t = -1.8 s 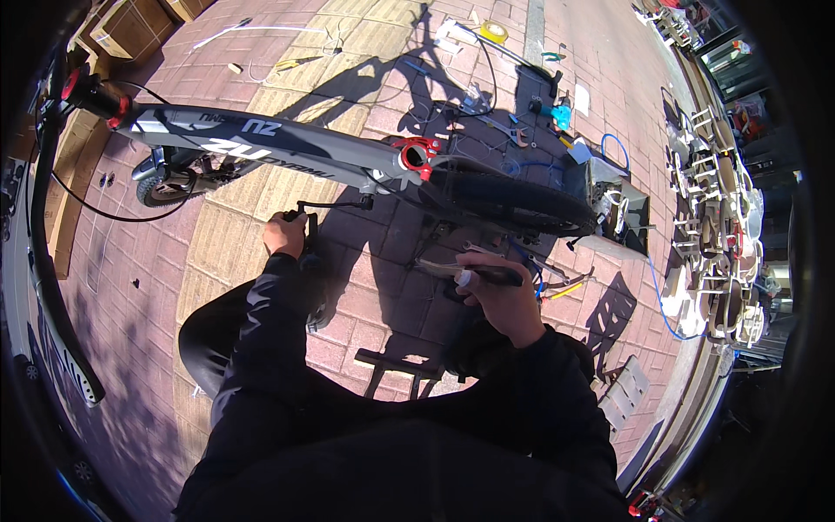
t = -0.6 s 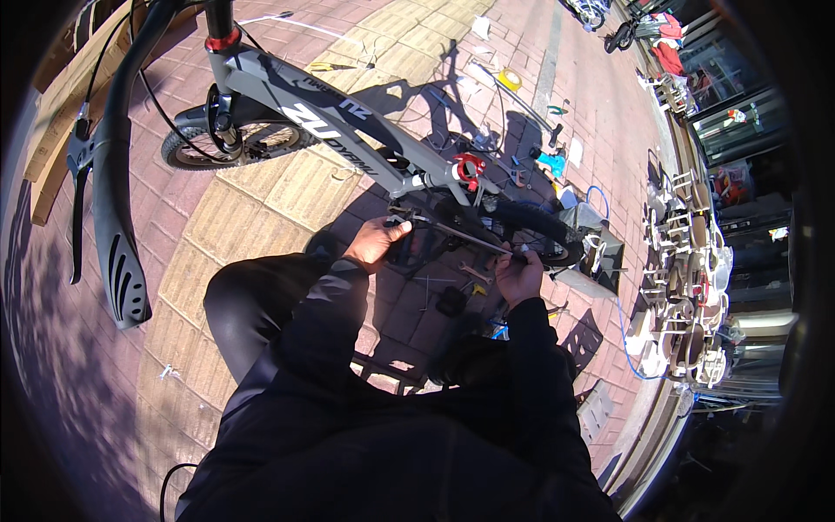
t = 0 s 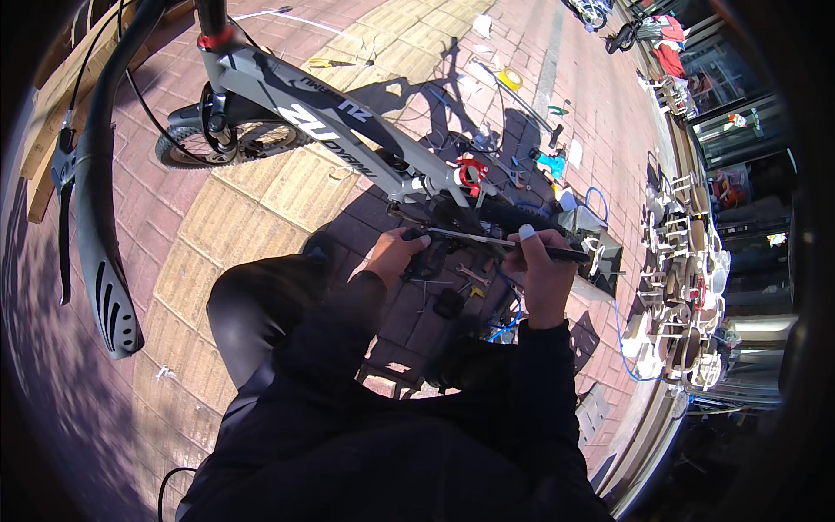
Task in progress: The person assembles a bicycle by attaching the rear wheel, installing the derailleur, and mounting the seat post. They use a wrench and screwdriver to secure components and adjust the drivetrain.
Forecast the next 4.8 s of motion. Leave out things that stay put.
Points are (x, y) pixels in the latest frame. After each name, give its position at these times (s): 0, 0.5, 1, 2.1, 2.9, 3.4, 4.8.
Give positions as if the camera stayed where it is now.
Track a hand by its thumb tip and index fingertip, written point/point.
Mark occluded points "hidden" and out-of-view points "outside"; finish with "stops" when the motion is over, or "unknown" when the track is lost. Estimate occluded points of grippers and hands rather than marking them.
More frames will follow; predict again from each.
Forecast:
grey mountain bike: (389, 140) (376, 166) (369, 178) (387, 137) stops
black-handled pedal wrench: (501, 243) (473, 253) (439, 258) (506, 245) (489, 253) (481, 237) (489, 258)
black bicycle pedal: (417, 258) (423, 247) (377, 232) (412, 263) (428, 263) (440, 263) (427, 257)
left hand: (426, 237)/(425, 236) (424, 254)/(420, 254) (372, 239)/(363, 238) (416, 239)/(415, 206) (431, 242)/(435, 223) stops
right hand: (528, 227)/(523, 242) (488, 246)/(486, 255) (473, 266)/(471, 263) (552, 230)/(534, 241) (531, 255)/(526, 256) (493, 224)/(500, 241) (537, 261)/(529, 262)

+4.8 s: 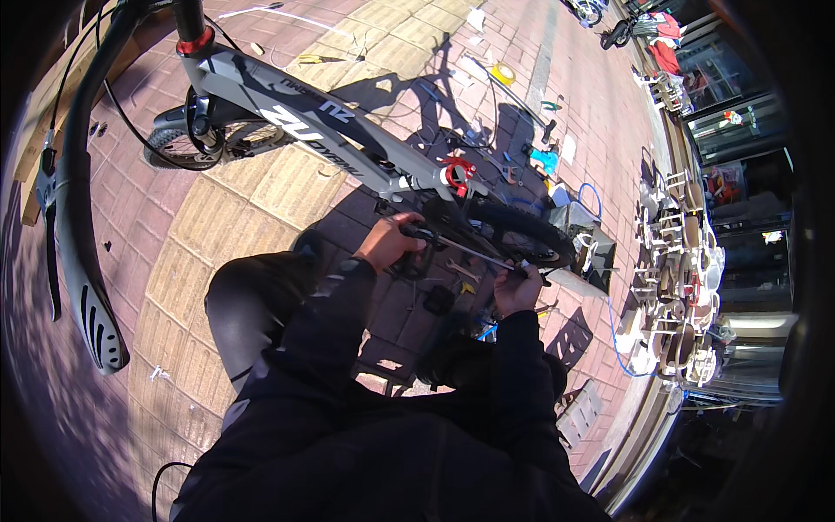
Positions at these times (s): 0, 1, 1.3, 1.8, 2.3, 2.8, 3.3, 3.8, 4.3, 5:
black-handled pedal wrench: (479, 256) (501, 258) (486, 260) (466, 250) (451, 224) (463, 235) (405, 194) (364, 158) (400, 235) (387, 228)
black bicycle pedal: (411, 258) (426, 261) (425, 261) (341, 225) stops
left hand: (422, 244)/(426, 223) (431, 252)/(429, 229) (427, 250)/(428, 227) (416, 214)/(392, 200) (362, 116)/(371, 121) (358, 114)/(366, 119) (362, 109)/(371, 117) (340, 98)/(348, 112) (341, 102)/(347, 106) (346, 105)/(350, 107)
right hand: (527, 259)/(520, 260) (548, 259)/(543, 257) (526, 266)/(518, 264) (486, 246)/(483, 255) (489, 218)/(476, 224) (508, 231)/(495, 237) (424, 175)/(431, 193) (342, 159)/(363, 169) (410, 228)/(410, 230) (400, 224)/(400, 230)

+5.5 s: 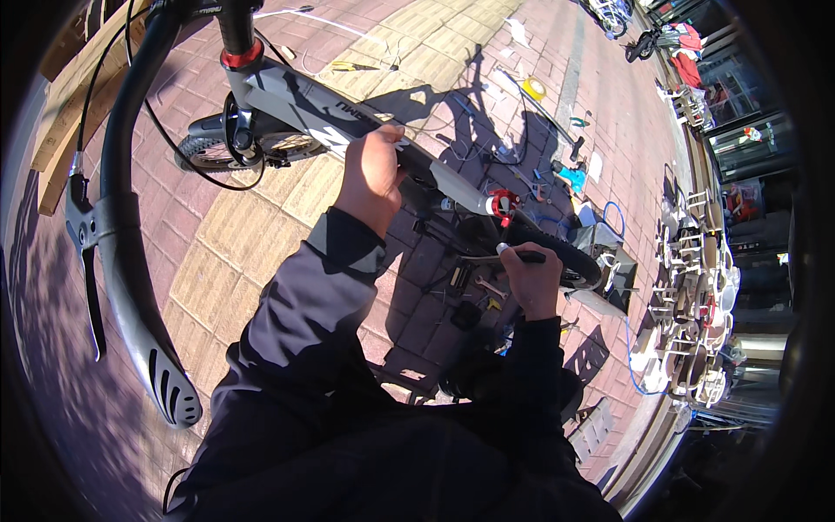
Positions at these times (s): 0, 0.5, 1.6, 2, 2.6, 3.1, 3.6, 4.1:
black-handled pedal wrench: (494, 258) (523, 257) (507, 250) (511, 256) (499, 255) (513, 195) (537, 263) (529, 269)
left hand: (395, 127)/(399, 131) (398, 126)/(402, 128) (397, 127)/(406, 128) (426, 187)/(422, 193) (458, 266)/(440, 265) (459, 260)/(444, 261) (453, 260)/(452, 266) (445, 257)/(449, 260)
right hand: (502, 249)/(506, 256) (542, 250)/(539, 261) (552, 245)/(536, 246) (569, 249)/(553, 271) (484, 242)/(489, 261) (476, 187)/(478, 206) (593, 251)/(575, 273) (582, 271)/(568, 282)

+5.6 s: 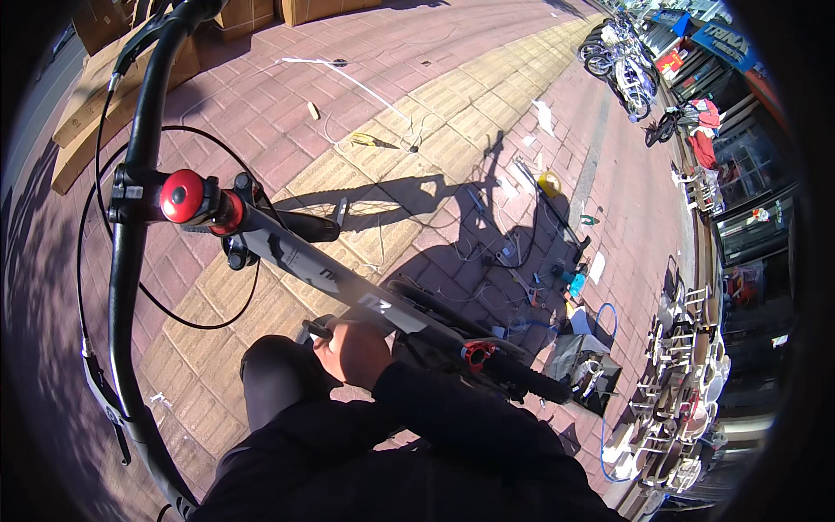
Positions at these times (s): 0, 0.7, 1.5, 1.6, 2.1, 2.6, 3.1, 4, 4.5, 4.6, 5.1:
grey mountain bike: (404, 317) (404, 317) (419, 323) (429, 334) (405, 312) (392, 299) (366, 271) (337, 390) (333, 501) stops
black-handled pedal wrench: (318, 330) (323, 300) (448, 437) (428, 439) (414, 420) (402, 414) (383, 405) (540, 443) (482, 387) stops
black bicycle pedal: (439, 411) (439, 411) (439, 411) (439, 411) (423, 405) (416, 395) (377, 419) (526, 474) (470, 400) stops
left hand: (418, 393)/(402, 378) (411, 374)/(396, 358) (436, 329)/(418, 314) (430, 316)/(427, 312) (394, 297)/(399, 295) (370, 254)/(382, 262) (356, 222)/(365, 232) (322, 325)/(329, 329) (363, 419)/(365, 426) (374, 389)/(372, 388) (363, 316)/(353, 305)
right hand: (319, 339)/(331, 342) (329, 320)/(342, 321) (489, 400)/(478, 411) (460, 401)/(451, 409) (431, 407)/(438, 409) (419, 396)/(419, 401) (385, 416)/(388, 409) (536, 455)/(546, 440) (478, 396)/(487, 390) stops

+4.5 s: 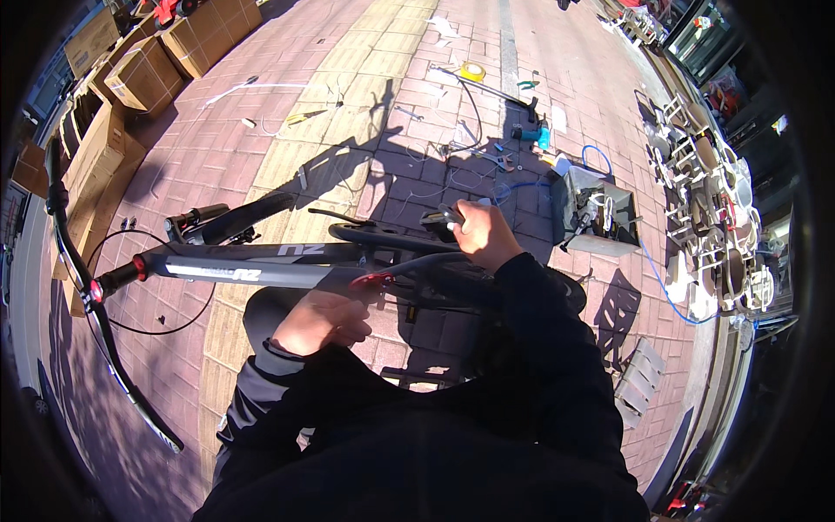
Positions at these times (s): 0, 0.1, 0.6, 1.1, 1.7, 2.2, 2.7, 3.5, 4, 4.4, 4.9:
black-handled pedal wrench: (453, 217) (453, 222) (460, 227) (436, 200) (380, 161) (368, 162) (363, 162) (355, 165) (355, 165) (356, 165) (362, 163)
black bicycle pedal: (440, 226) (437, 228) (443, 227) (413, 206) (371, 193) (357, 194) (362, 192) (349, 190) stops
left hand: (348, 283)/(361, 301) (343, 248)/(348, 256) (337, 225)/(327, 222) (365, 233)/(360, 217) (366, 212)/(359, 210) (365, 226)/(354, 218) (366, 214)/(336, 204) (365, 215)/(344, 212) stops
right hand: (454, 227)/(460, 219) (455, 231)/(459, 221) (461, 233)/(463, 222) (435, 210)/(440, 201) (385, 176)/(393, 167) (368, 176)/(384, 175) (359, 176)/(377, 177) (349, 178)/(367, 180) (353, 179)/(365, 176) (354, 178)/(363, 172) (359, 177)/(372, 174)

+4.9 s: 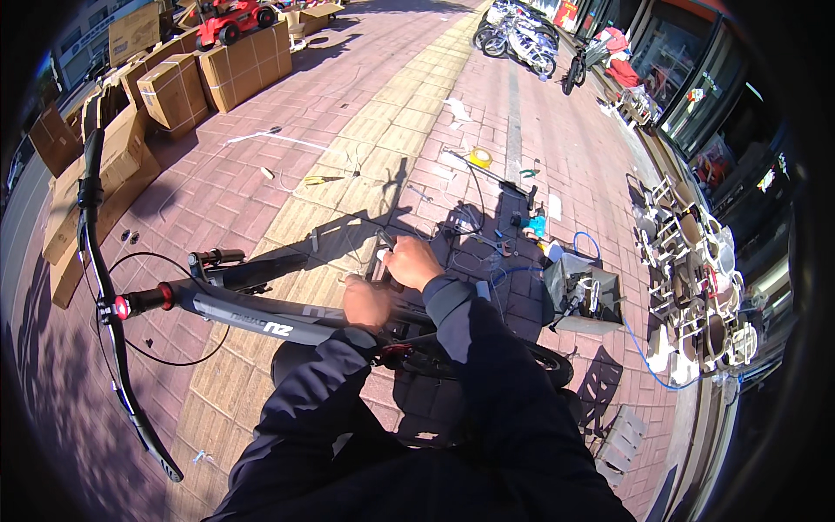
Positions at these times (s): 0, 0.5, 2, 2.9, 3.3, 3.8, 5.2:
black-handled pedal wrench: (388, 240) (388, 237) (402, 249) (396, 239) (402, 240) (452, 238) (419, 338)
left hand: (384, 287)/(360, 285) (377, 291)/(359, 285) (379, 297)/(381, 294) (394, 295)/(380, 296) (408, 288)/(381, 275) (393, 283)/(382, 279) (391, 277)/(393, 280)
right hand: (384, 253)/(394, 252) (392, 250)/(397, 253) (401, 259)/(416, 249) (389, 253)/(410, 257) (402, 258)/(403, 260) (444, 245)/(453, 239) (405, 342)/(418, 326)

